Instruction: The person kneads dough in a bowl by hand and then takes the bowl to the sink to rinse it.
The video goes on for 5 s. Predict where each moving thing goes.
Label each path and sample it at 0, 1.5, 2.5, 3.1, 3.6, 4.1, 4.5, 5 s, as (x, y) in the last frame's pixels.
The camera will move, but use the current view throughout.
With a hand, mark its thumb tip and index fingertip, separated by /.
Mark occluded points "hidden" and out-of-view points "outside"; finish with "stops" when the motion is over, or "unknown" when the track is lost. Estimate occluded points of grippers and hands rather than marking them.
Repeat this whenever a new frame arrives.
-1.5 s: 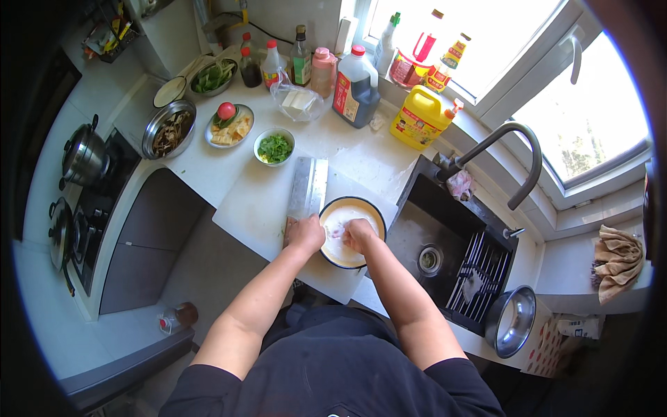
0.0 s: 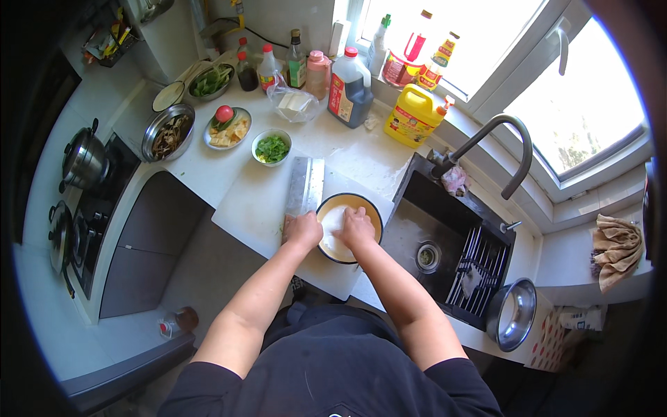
lump of white dough: hidden (334, 232) (347, 239) (347, 238) (341, 230) (346, 234) (351, 237) (348, 242)
right hand: (340, 231)/(348, 217) (344, 230)/(343, 234) (357, 238)/(358, 234) (346, 227)/(344, 232) (339, 225)/(340, 229) (342, 229)/(342, 231) (350, 229)/(350, 234) (350, 235)/(349, 239)

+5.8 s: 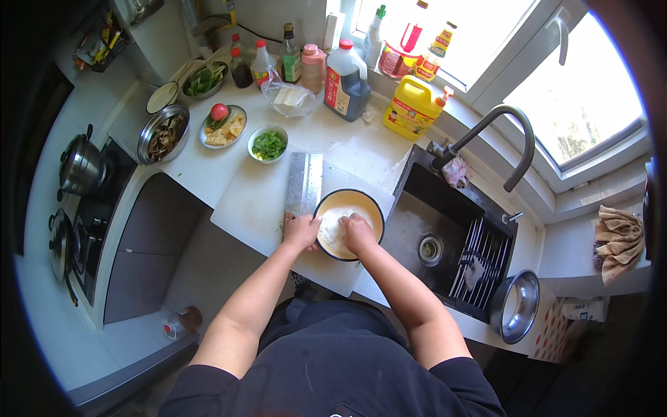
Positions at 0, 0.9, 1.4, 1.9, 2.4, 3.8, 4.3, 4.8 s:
yellow enamel bowl with dark rim: (348, 224) (379, 234) (458, 265) (509, 287) (528, 294) (538, 300) (539, 300) (535, 293)
lump of white dough: (335, 229) (361, 232) (435, 262) (493, 288) (512, 291) hidden hidden (524, 292)
left hand: (320, 218)/(318, 228) (350, 237)/(353, 235) (434, 267)/(434, 263) (496, 286)/(495, 284) (520, 290)/(521, 285) (525, 303)/(539, 289) (524, 301)/(540, 290) (524, 294)/(532, 281)
right hand: (346, 235)/(341, 221) (372, 245)/(374, 217) (441, 278)/(442, 254) (497, 294)/(503, 277) (514, 300)/(517, 289) (523, 295)/(529, 285) (529, 295)/(534, 286) (528, 295)/(531, 282)

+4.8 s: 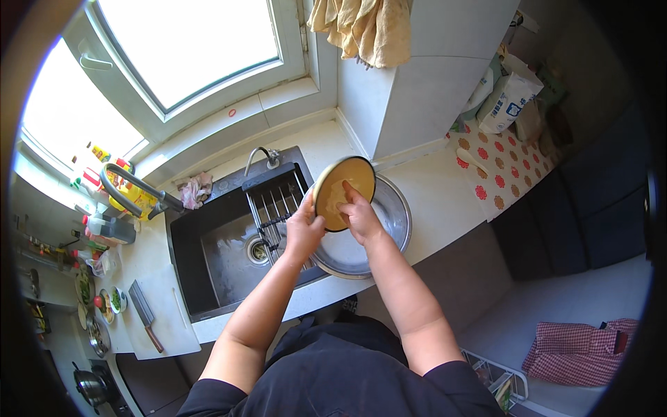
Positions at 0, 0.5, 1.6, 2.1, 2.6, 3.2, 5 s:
yellow enamel bowl with dark rim: (344, 194) (333, 201) (337, 214) (341, 220) (337, 218) (331, 215) (347, 200)
lump of white dough: (338, 205) (341, 212) (338, 222) (334, 231) (328, 229) (329, 222) (332, 219)
left hand: (322, 216)/(318, 192) (315, 224)/(316, 220) (317, 235)/(320, 230) (320, 239)/(322, 233) (316, 240)/(318, 234) (310, 237)/(312, 229) (319, 226)/(314, 200)
right hand: (340, 205)/(341, 184) (359, 215)/(351, 206) (346, 224)/(337, 207) (341, 232)/(335, 221) (338, 233)/(330, 220) (338, 222)/(333, 201) (329, 217)/(338, 194)

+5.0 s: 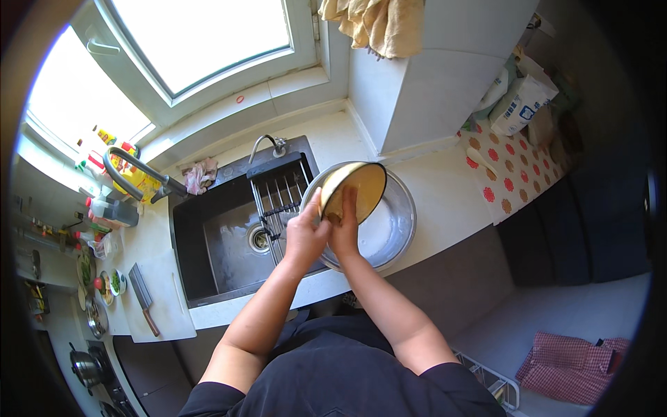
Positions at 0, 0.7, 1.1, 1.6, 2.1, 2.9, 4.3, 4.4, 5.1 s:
yellow enamel bowl with dark rim: (352, 193) (260, 209) (249, 207) (267, 197) (274, 197) (258, 195) (259, 195) (259, 195) (259, 184)
lump of white dough: (337, 212) (270, 225) (252, 222) (268, 206) (273, 204) (259, 200) (259, 201) (258, 201) (258, 192)
left hand: (322, 218)/(319, 191) (245, 237)/(248, 232) (227, 223)/(233, 222) (238, 178)/(243, 179) (282, 144)/(284, 142) (289, 146)/(284, 147) (290, 143)/(293, 141) (289, 142)/(292, 140) (254, 142)/(257, 140)
right hand: (334, 210)/(344, 187) (283, 207)/(282, 197) (280, 211)/(290, 207) (283, 214)/(280, 218) (287, 215)/(284, 219) (276, 208)/(273, 212) (276, 206)/(273, 210) (276, 206)/(273, 209) (274, 198)/(272, 201)

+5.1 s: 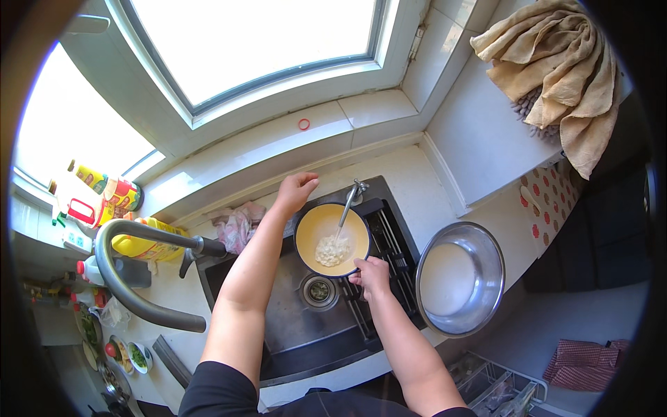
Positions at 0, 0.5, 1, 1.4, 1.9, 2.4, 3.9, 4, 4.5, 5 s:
yellow enamel bowl with dark rim: (332, 240) (336, 240) (338, 244) (342, 246) (342, 247) (340, 247) (251, 372) (238, 375) (224, 374) (223, 376)
lump of white dough: (332, 250) (336, 251) (340, 254) (345, 254) (343, 255) (342, 255) (260, 378) (246, 379) (228, 383) (227, 367)
left hand: (317, 182)/(316, 177) (318, 185)/(317, 179) (343, 182)/(341, 175) (354, 185)/(360, 183) (361, 187)/(361, 180) (359, 186)/(365, 176) (239, 388)/(245, 386) (229, 392)/(236, 390) (217, 388)/(221, 385) (213, 394)/(213, 386)
right hand: (355, 258)/(353, 262) (359, 259)/(357, 263) (362, 261)/(359, 266) (366, 263)/(363, 268) (366, 264)/(363, 270) (364, 264)/(361, 270) (278, 368)/(280, 368) (264, 371)/(266, 372) (221, 375)/(223, 373) (226, 365)/(227, 363)

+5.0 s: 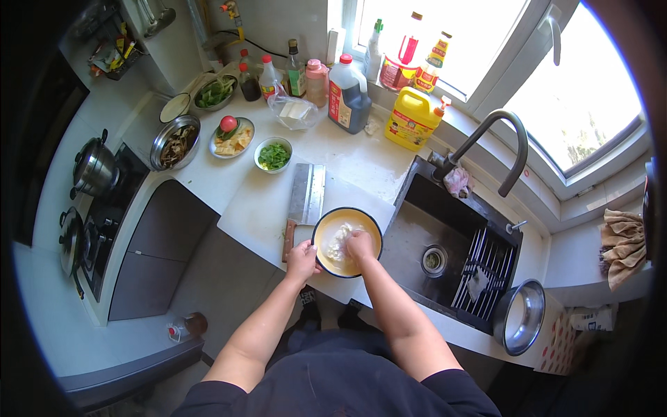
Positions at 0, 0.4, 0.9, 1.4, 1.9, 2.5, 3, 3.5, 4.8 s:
right hand: (344, 239)/(343, 238) (343, 249)/(336, 232) (342, 235)/(342, 230) (338, 231)/(330, 233) (338, 234)/(339, 225) (341, 237)/(353, 236) (338, 231)/(335, 238) (342, 235)/(338, 238) (345, 223)/(339, 225)

